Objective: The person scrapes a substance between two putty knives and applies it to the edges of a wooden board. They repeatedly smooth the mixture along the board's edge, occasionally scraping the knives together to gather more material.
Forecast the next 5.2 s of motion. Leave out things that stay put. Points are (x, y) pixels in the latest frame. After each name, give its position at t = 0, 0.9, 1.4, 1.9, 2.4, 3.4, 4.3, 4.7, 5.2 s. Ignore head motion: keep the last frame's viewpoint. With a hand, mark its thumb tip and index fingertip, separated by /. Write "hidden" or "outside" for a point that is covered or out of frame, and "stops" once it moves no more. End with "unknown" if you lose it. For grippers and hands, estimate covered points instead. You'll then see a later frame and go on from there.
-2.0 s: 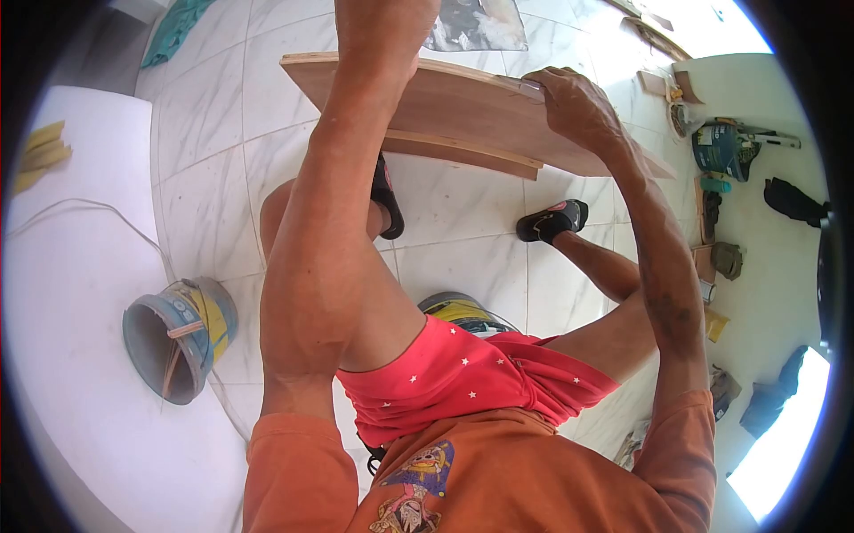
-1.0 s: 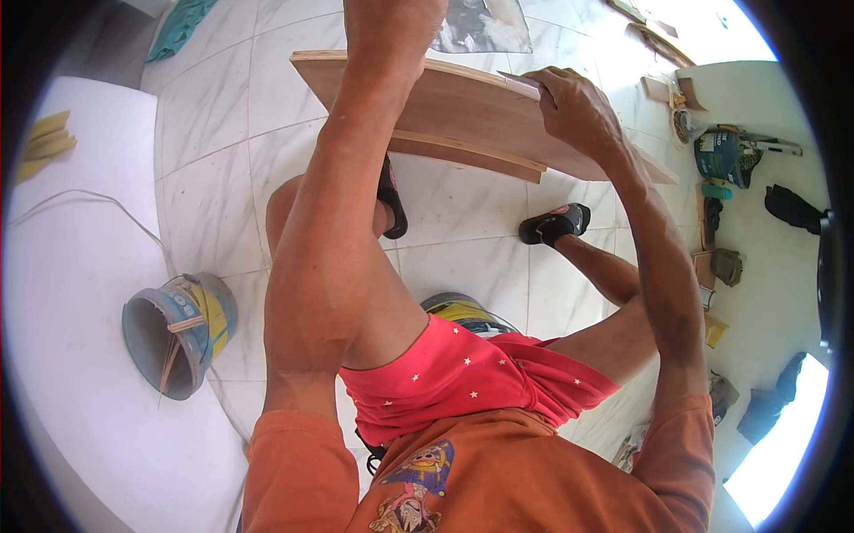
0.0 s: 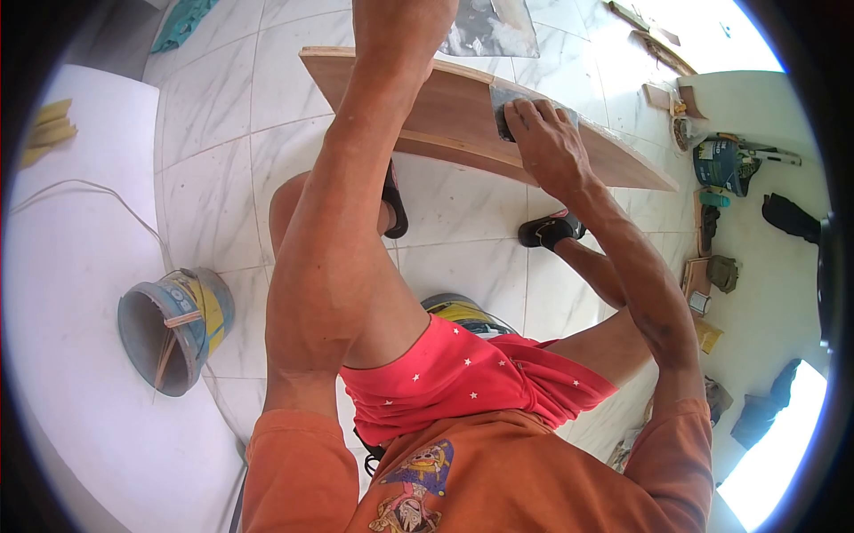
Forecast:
large putty-stained metal putty knife: (487, 24) (471, 22) (471, 20) (462, 18) (464, 3) outside outside (385, 2) (355, 4)
small dark putty knife with black grip: (523, 109) (503, 72) (504, 98) (509, 88) (590, 1) (561, 102) (568, 84) (584, 76) (476, 54)
left hand: outside outside outside outside outside outside (541, 22)/(523, 20) outside outside
right hand: (523, 132)/(512, 111) (520, 77)/(504, 67) (498, 120)/(489, 96) (523, 105)/(517, 88) (615, 61)/(608, 6) (584, 90)/(574, 82) (593, 65)/(574, 61) (598, 61)/(585, 54) (495, 56)/(481, 48)

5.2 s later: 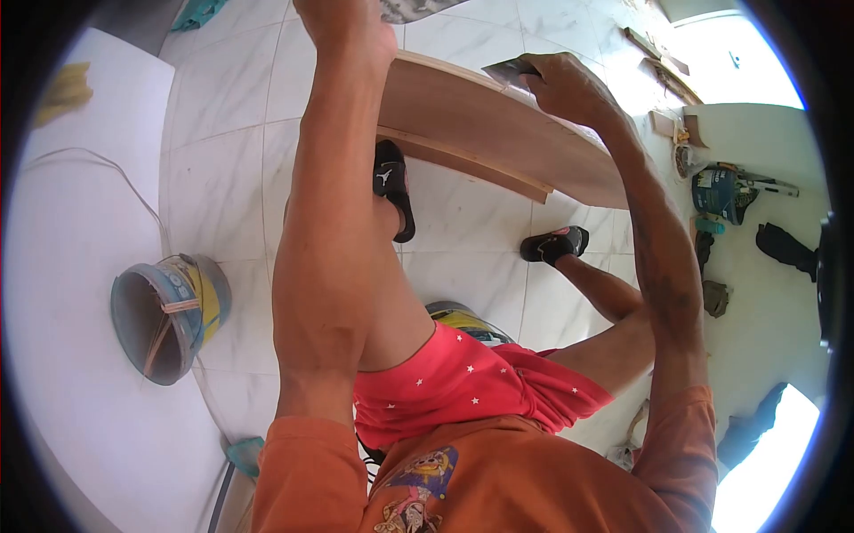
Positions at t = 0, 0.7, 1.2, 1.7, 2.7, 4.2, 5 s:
large putty-stained metal putty knife: (414, 7) (422, 13) (428, 18) (436, 15) (452, 8) (449, 0) outside
small dark putty knife with black grip: (511, 72) (500, 77) (487, 104) (481, 69) (471, 69) (436, 47) (417, 85)
right hand: (529, 76)/(515, 67) (515, 81)/(508, 72) (517, 113)/(497, 102) (498, 72)/(489, 61) (489, 74)/(481, 62) (444, 49)/(436, 40) (434, 90)/(425, 83)

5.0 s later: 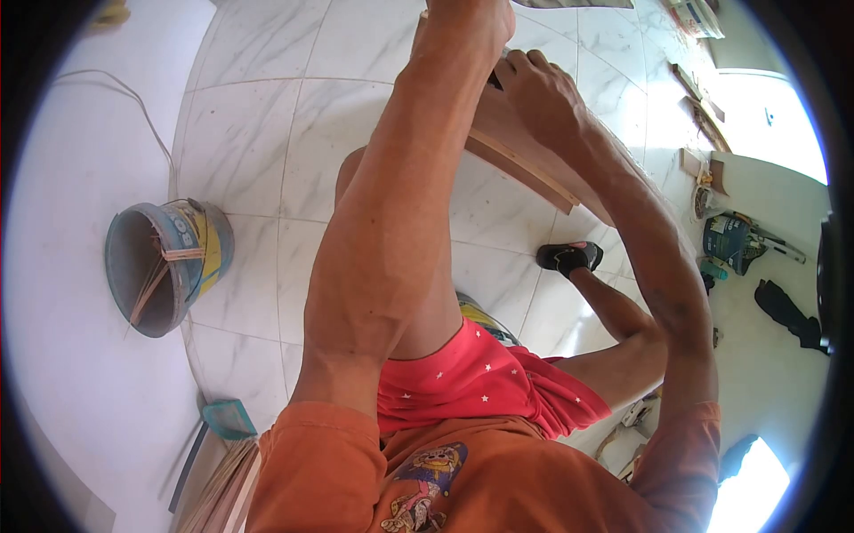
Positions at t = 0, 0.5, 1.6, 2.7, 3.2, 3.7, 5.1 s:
large putty-stained metal putty knife: (574, 4) hidden hidden hidden hidden hidden outside
small dark putty knife with black grip: (499, 73) (517, 28) (528, 69) (522, 42) (507, 90) (568, 85) (462, 18)
right hand: (515, 82)/(507, 72) (525, 37)/(519, 26) (475, 81)/(474, 63) (460, 49)/(464, 36) (445, 102)/(446, 78) (564, 62)/(567, 66) (482, 29)/(467, 15)

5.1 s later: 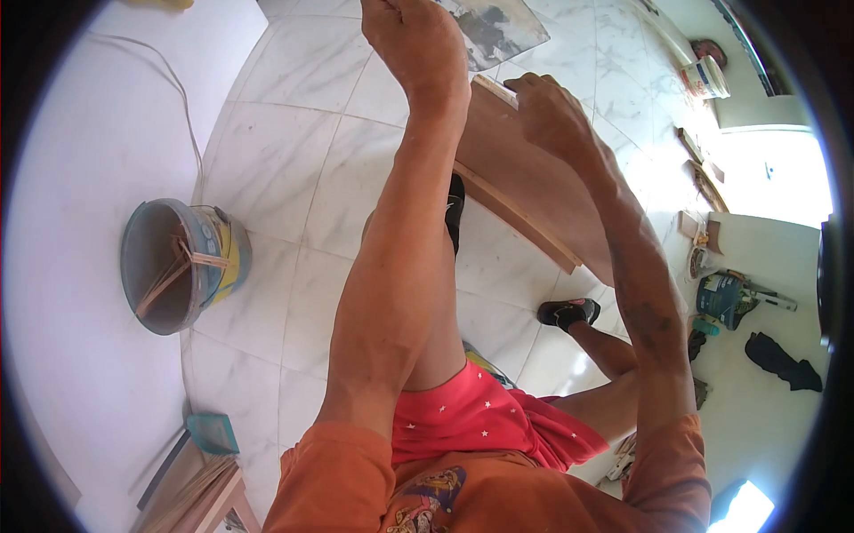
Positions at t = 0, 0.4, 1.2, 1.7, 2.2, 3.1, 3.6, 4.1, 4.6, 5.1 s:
large putty-stained metal putty knife: (491, 27) (487, 26) (492, 23) (494, 26) (497, 31) (548, 64) (571, 77) (600, 93) (579, 84) (580, 87)
small dark putty knife with black grip: (507, 91) (481, 112) (487, 98) (523, 141) (585, 146) (658, 165) (674, 281) (660, 262) (627, 219) (635, 220)
left hand: outside outside outside outside outside (533, 19)/(547, 22) (550, 23)/(549, 18) (585, 35)/(578, 32) (579, 32)/(573, 30) (573, 27)/(574, 27)
right hand: (523, 104)/(511, 88) (495, 133)/(490, 114) (490, 130)/(490, 111) (472, 160)/(477, 128) (597, 133)/(587, 130) (674, 198)/(664, 169) (678, 271)/(678, 268) (659, 277)/(659, 265) (626, 236)/(628, 229) (636, 241)/(638, 222)

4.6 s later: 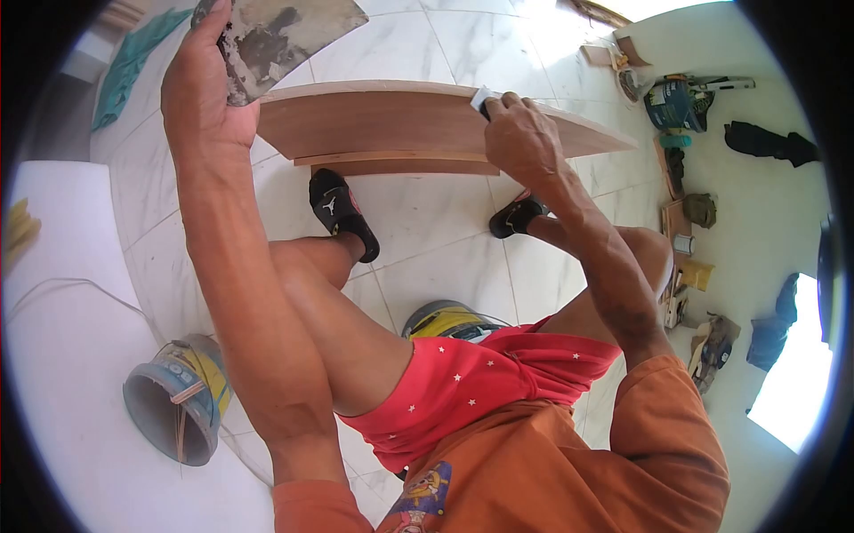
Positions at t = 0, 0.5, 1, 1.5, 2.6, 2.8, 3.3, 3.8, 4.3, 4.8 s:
large putty-stained metal putty knife: (280, 37) (272, 46) (277, 48) (273, 50) (180, 93) (162, 110) (157, 123) (151, 117) (146, 112) (142, 107)
small dark putty knife with black grip: (486, 103) (496, 97) (485, 108) (493, 102) (324, 94) (329, 77) (240, 103) (238, 115) (229, 111) (296, 91)
left hand: (219, 7)/(229, 2) (198, 18)/(216, 6) (203, 10)/outside (202, 9)/outside (111, 87)/(128, 61) (91, 114)/(104, 88) (75, 136)/(84, 110) (71, 143)/(81, 114) stops
right hand: (495, 123)/(496, 112) (512, 120)/(501, 97) (499, 130)/(489, 110) (501, 123)/(494, 104) (336, 98)/(340, 87) (320, 66)/(336, 65) (263, 100)/(253, 99) (262, 144)/(247, 126) (250, 137)/(240, 119) (263, 145)/(243, 119)

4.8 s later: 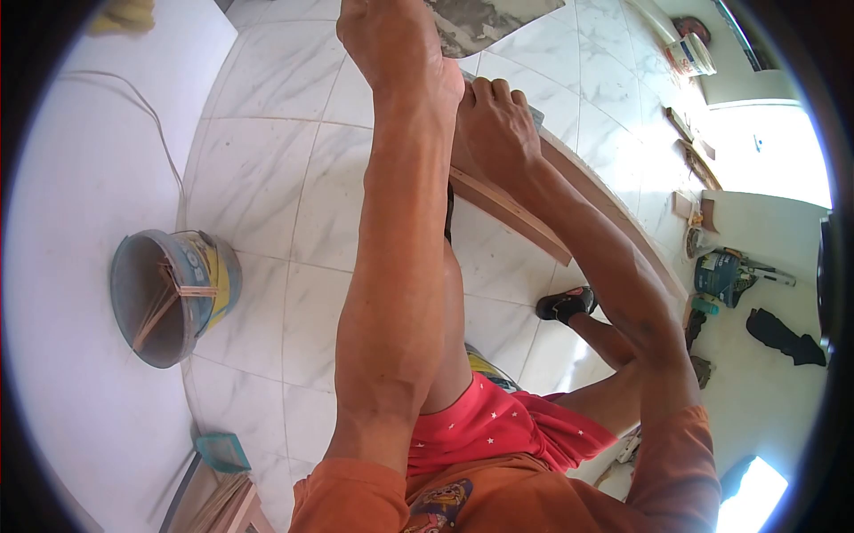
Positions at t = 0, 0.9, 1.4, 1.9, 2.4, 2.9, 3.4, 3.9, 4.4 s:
large putty-stained metal putty knife: (483, 21) (445, 9) (417, 109) (507, 171) (512, 135) (545, 12) (564, 28) outside hidden
small dark putty knife with black grip: (530, 115) (494, 107) (617, 240) (636, 207) (579, 181) (606, 180) (564, 159) (554, 103) (490, 70)
left hand: outside outside (352, 87)/(347, 69) (490, 134)/(489, 129) (504, 98)/(508, 102) outside (544, 44)/(527, 13) outside/(449, 5) outside
right hand: (470, 130)/(471, 98) (464, 134)/(466, 98) (640, 227)/(615, 218) (640, 230)/(643, 198) (569, 228)/(597, 178) (619, 186)/(608, 186) (586, 157)/(571, 159) (588, 91)/(565, 84) (504, 77)/(496, 67)

